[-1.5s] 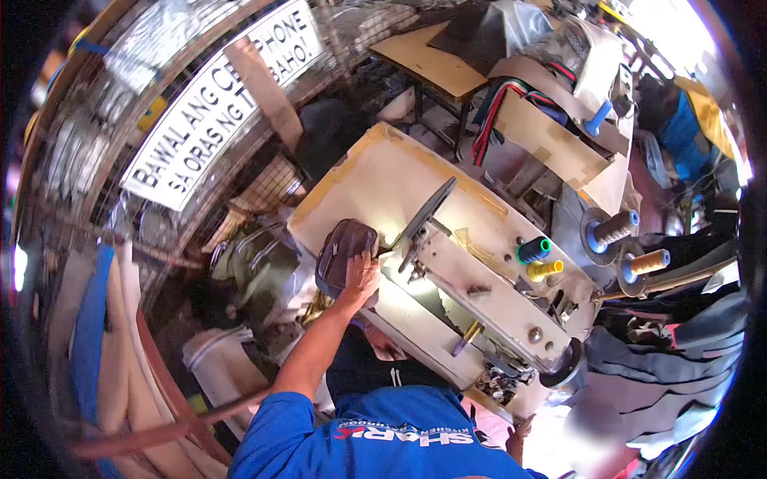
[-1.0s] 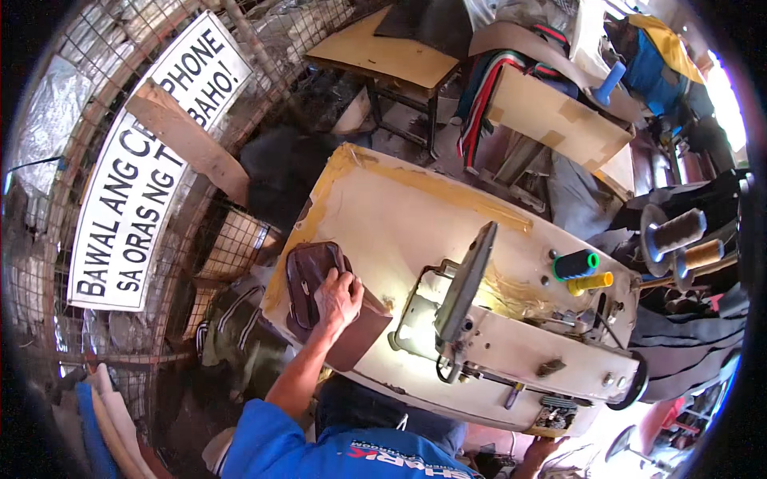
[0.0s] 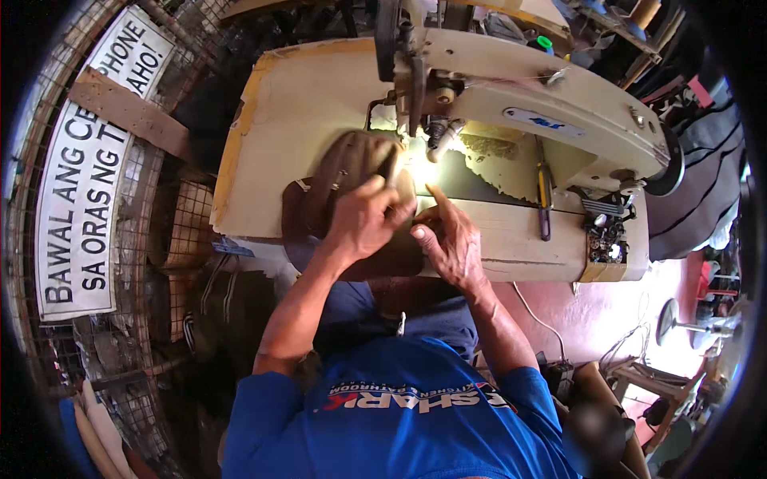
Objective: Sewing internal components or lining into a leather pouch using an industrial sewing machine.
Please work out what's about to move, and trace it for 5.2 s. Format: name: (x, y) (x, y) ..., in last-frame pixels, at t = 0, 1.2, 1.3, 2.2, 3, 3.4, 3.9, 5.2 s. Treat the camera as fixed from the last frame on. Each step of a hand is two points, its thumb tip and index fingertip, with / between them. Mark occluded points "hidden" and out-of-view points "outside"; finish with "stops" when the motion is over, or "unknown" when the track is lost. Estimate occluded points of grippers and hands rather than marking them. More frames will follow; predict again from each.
brown zippered leather pouch with grey lining: (355, 180) (303, 128) (297, 124) (341, 184) (326, 195) (351, 190) (360, 188) (338, 206)
flat brown leather panel: (360, 245) (413, 230) (416, 230) (445, 215) (441, 204) (441, 204) (441, 204) hidden
left hand: (415, 203)/(392, 208) (304, 167)/(319, 145) (290, 165)/(308, 141) (310, 180)/(324, 153) (328, 182)/(336, 154) (332, 172)/(340, 146) (352, 172)/(355, 148) (375, 129)/(388, 129)
right hand: (408, 233)/(432, 186) (472, 193)/(476, 175) (474, 193)/(477, 176) (402, 257)/(392, 220) (369, 274)/(356, 240) (397, 266)/(394, 234) (403, 264)/(402, 237) unknown

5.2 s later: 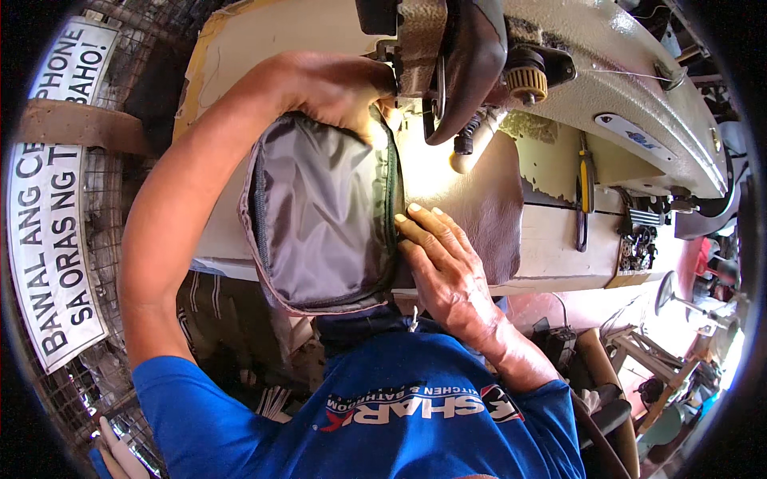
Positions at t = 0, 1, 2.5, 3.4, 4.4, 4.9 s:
brown zippered leather pouch with grey lining: (321, 210) (336, 209) (329, 200) (329, 203) (322, 193) (328, 198)
flat brown leather panel: hidden (461, 196) (455, 213) (457, 215) (446, 215) (443, 217)
left hand: (366, 101)/(384, 97) (420, 123)/(422, 100) (393, 115)/(392, 102) (391, 109)/(393, 95) (399, 114)/(398, 98) (391, 113)/(382, 100)

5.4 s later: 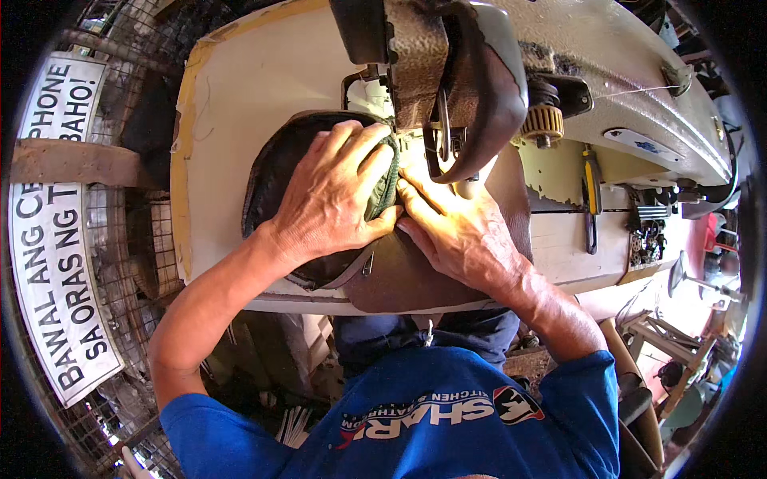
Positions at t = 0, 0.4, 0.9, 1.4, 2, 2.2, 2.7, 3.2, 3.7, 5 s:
left hand: (385, 211)/(388, 153) (383, 200)/(389, 143) (385, 197)/(394, 147) (381, 190)/(392, 162) (388, 194)/(398, 161) (392, 195)/(399, 161) (398, 192)/(395, 163) (394, 191)/(394, 164) (392, 190)/(395, 155) (386, 190)/(389, 155)
right hand: (406, 224)/(405, 193) (407, 224)/(407, 193) (410, 224)/(408, 192) (411, 225)/(407, 190) (412, 226)/(409, 191) (413, 226)/(408, 191) (436, 179)/(448, 175) (450, 193)/(442, 185) (448, 198)/(439, 189) (456, 186)/(456, 183)

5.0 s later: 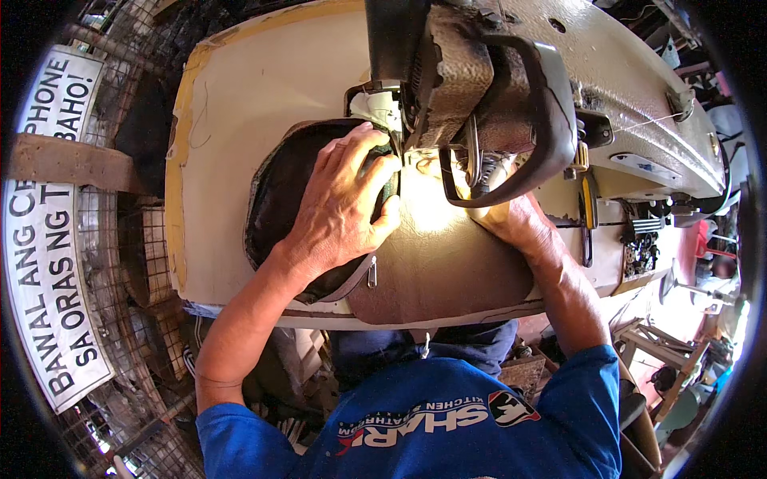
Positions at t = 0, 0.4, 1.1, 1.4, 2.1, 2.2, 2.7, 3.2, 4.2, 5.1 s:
brown zippered leather pouch with grey lining: (312, 208) (313, 205) (319, 235) (326, 238) (344, 292) (346, 295) (355, 306) (352, 306) (342, 293) (328, 280)
flat brown leather panel: (441, 247) (442, 245) (450, 231) stops
left hand: (387, 203)/(390, 169) (386, 199)/(391, 165) (383, 192)/(397, 170) (383, 226)/(407, 208) (317, 210)/(326, 199) (312, 216)/(322, 207) (329, 242)/(347, 226) (324, 234)/(341, 211) (336, 230)/(349, 214) (357, 197)/(348, 185)
right hand: (457, 201)/(458, 198) (458, 200)/(458, 195) (402, 305)/(389, 279) (402, 316)/(395, 293) (422, 297)/(414, 267) (426, 296)/(419, 266) (362, 240)/(371, 240) (357, 242)/(367, 234) (393, 296)/(401, 267) (422, 282)/(434, 251)

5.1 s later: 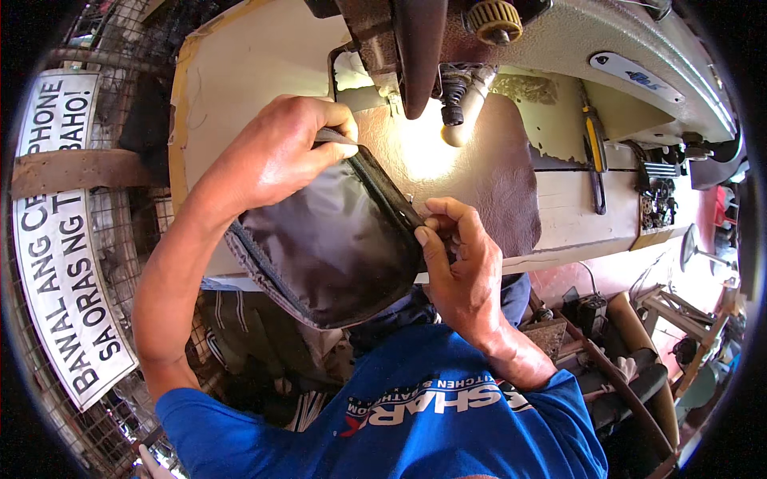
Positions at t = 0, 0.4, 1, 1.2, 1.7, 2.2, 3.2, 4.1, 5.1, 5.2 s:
brown zippered leather pouch with grey lining: (326, 237) (318, 247) (313, 261) (327, 245) (337, 235) (339, 231) (342, 223) (343, 216) stops
flat brown leather panel: (446, 180) (446, 180) (446, 180) (446, 180) (446, 180) (446, 180) (446, 180) (469, 181) stops
left hand: (349, 152)/(339, 141) (354, 170)/(346, 151) (359, 161)/(343, 148) (380, 159)/(366, 150) (384, 141)/(375, 130) (391, 143)/(381, 133) (398, 140)/(389, 133) (360, 129)/(350, 115) (397, 119)/(388, 105) (401, 117)/(391, 102)
right hand: (424, 234)/(434, 202) (414, 240)/(414, 188) (405, 247)/(402, 230) (412, 248)/(408, 232) (419, 238)/(415, 218) (423, 234)/(419, 214) (426, 234)/(425, 217) (432, 214)/(408, 170) (434, 204)/(420, 184) (433, 201)/(420, 182)

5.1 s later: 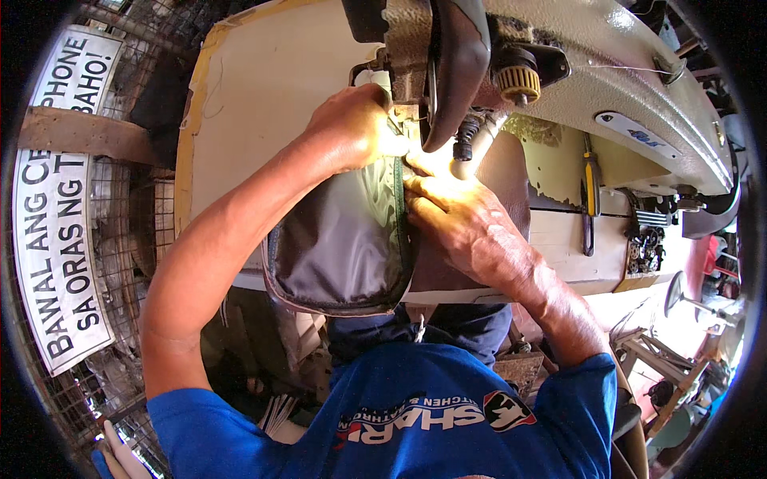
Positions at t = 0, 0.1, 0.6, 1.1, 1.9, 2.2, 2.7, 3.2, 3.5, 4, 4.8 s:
brown zippered leather pouch with grey lining: (338, 225) (340, 223) (341, 223) (340, 217) (337, 211) (336, 207) (333, 207) (332, 203) (334, 200) (339, 208) (346, 211)
left hand: (405, 141)/(397, 126) (409, 140)/(401, 123) (383, 134)/(363, 123) (397, 124)/(394, 108) (411, 112)/(409, 102) (396, 112)/(396, 106) (394, 112)/(392, 103) (397, 108)/(404, 99) (393, 111)/(396, 108) (397, 130)/(378, 113) (430, 119)/(439, 114)

